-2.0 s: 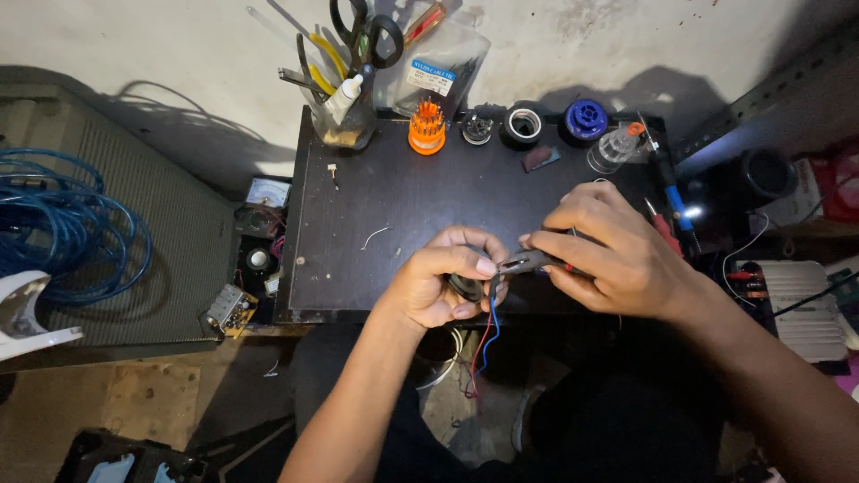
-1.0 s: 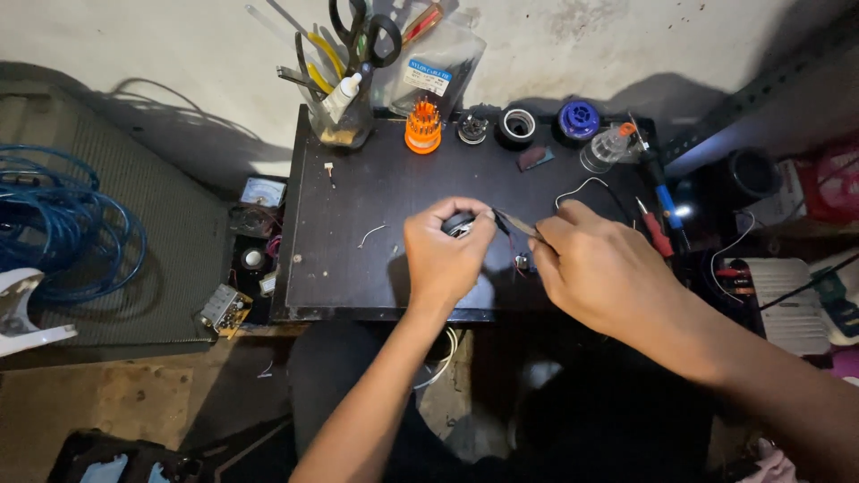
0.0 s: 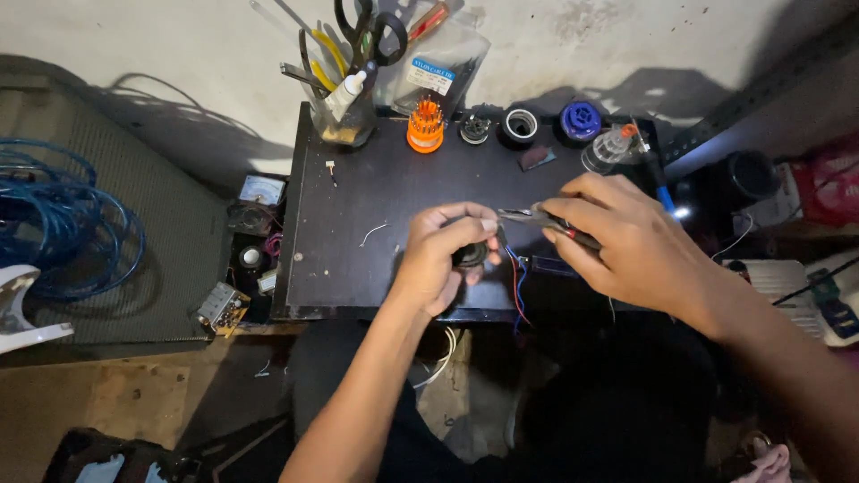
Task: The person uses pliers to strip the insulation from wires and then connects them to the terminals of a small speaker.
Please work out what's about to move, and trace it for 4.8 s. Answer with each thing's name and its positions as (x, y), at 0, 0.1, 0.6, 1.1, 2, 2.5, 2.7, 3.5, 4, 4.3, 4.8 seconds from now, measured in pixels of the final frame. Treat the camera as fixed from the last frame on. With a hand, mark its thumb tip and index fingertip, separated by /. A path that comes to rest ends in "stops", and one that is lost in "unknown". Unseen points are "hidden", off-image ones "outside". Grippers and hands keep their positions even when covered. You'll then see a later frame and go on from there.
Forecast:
needle-nose pliers with black and red handles: (558, 225) (561, 226) (556, 201) (512, 209) stops
small round speaker with red and blue wires: (470, 254) (472, 257) (473, 263) (478, 240) (479, 246) (477, 240) (467, 237) (493, 258) (467, 238) (474, 242) (474, 241)
left hand: (493, 228)/(496, 226) (493, 228)/(498, 228) (498, 238)/(508, 237) (515, 248)/(520, 242) (514, 261)/(521, 257) (513, 241)/(514, 238) (502, 242)/(508, 239) (517, 251)/(518, 247) (504, 239)/(509, 235) (509, 246)/(514, 242) (509, 235)/(509, 235)
right hand: (549, 235)/(541, 203) (552, 232)/(542, 204) (543, 208)/(544, 190) (503, 216)/(517, 198) (534, 240)/(538, 251) (533, 239)/(531, 224) (537, 224)/(529, 217) (532, 250)/(543, 250) (534, 226)/(520, 223) (530, 235)/(524, 240) (531, 220)/(524, 218)

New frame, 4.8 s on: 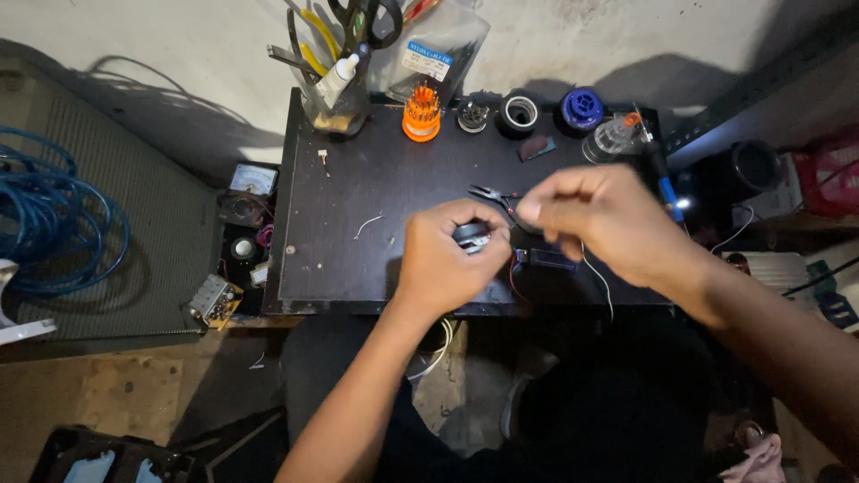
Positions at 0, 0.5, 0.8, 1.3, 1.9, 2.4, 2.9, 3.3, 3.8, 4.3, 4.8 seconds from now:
needle-nose pliers with black and red handles: (510, 203) (510, 203) (510, 203) (512, 207) (513, 211) (532, 216) (526, 223) (519, 225) stops
small round speaker with red and blue wires: (471, 237) (461, 232) (470, 239) (451, 228) (423, 211) (433, 212) (446, 213) stops
left hand: (507, 231)/(507, 231) (501, 232)/(505, 229) (513, 238)/(515, 231) (487, 227)/(490, 223) (466, 207)/(472, 207) (474, 205)/(475, 203) (481, 212)/(483, 209) (483, 212)/(483, 209) (478, 221)/(485, 215) (482, 222)/(486, 217) (480, 218)/(487, 209)
right hand: (530, 216)/(523, 213) (525, 215)/(512, 214) (521, 223)/(521, 234) (513, 234)/(520, 204) (508, 223)/(522, 201) (512, 221)/(523, 221) (509, 223)/(526, 230) (505, 226)/(523, 233) (507, 231)/(525, 216) (507, 222)/(524, 240) (502, 217)/(519, 234)

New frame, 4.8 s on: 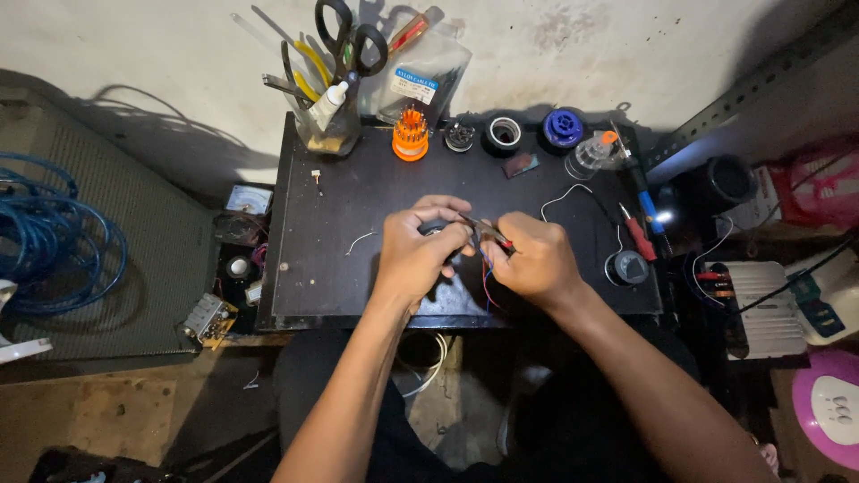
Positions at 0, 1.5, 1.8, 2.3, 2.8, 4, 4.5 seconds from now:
needle-nose pliers with black and red handles: (503, 241) (517, 219) (501, 218) (491, 226) stops
small round speaker with red and blue wires: (435, 231) (427, 223) (439, 238) (446, 239) (452, 245) (443, 237) (437, 240)
left hand: (466, 233)/(472, 225) (457, 210)/(460, 211) (451, 207)/(461, 217) (448, 218)/(466, 219) (457, 225)/(473, 206) (463, 270)/(471, 222) (435, 264)/(466, 232)
right hand: (489, 233)/(505, 249) (497, 207)/(516, 232) (492, 225)/(505, 209) (491, 208)/(499, 201) (477, 251)/(482, 236) (504, 249)/(501, 233) (471, 265)/(465, 257)

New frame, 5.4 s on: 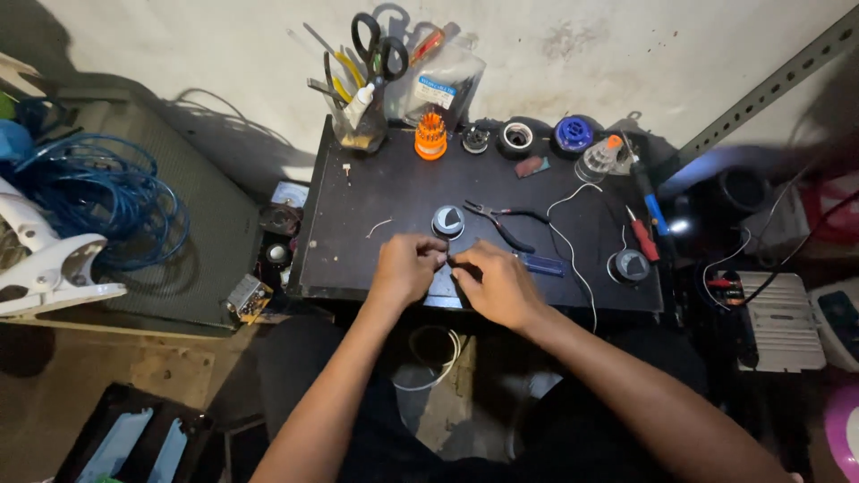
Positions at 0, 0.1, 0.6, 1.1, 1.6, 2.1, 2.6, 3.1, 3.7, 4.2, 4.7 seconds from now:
right hand: (458, 273)/(453, 261) (461, 275)/(456, 263) (471, 265)/(464, 257) (475, 258)/(467, 251) (476, 254)/(466, 248) (477, 250)/(466, 243) (476, 246)/(470, 239) (467, 252)/(470, 246) (466, 241)/(465, 243) (466, 243)/(469, 244) (461, 261)/(468, 257)

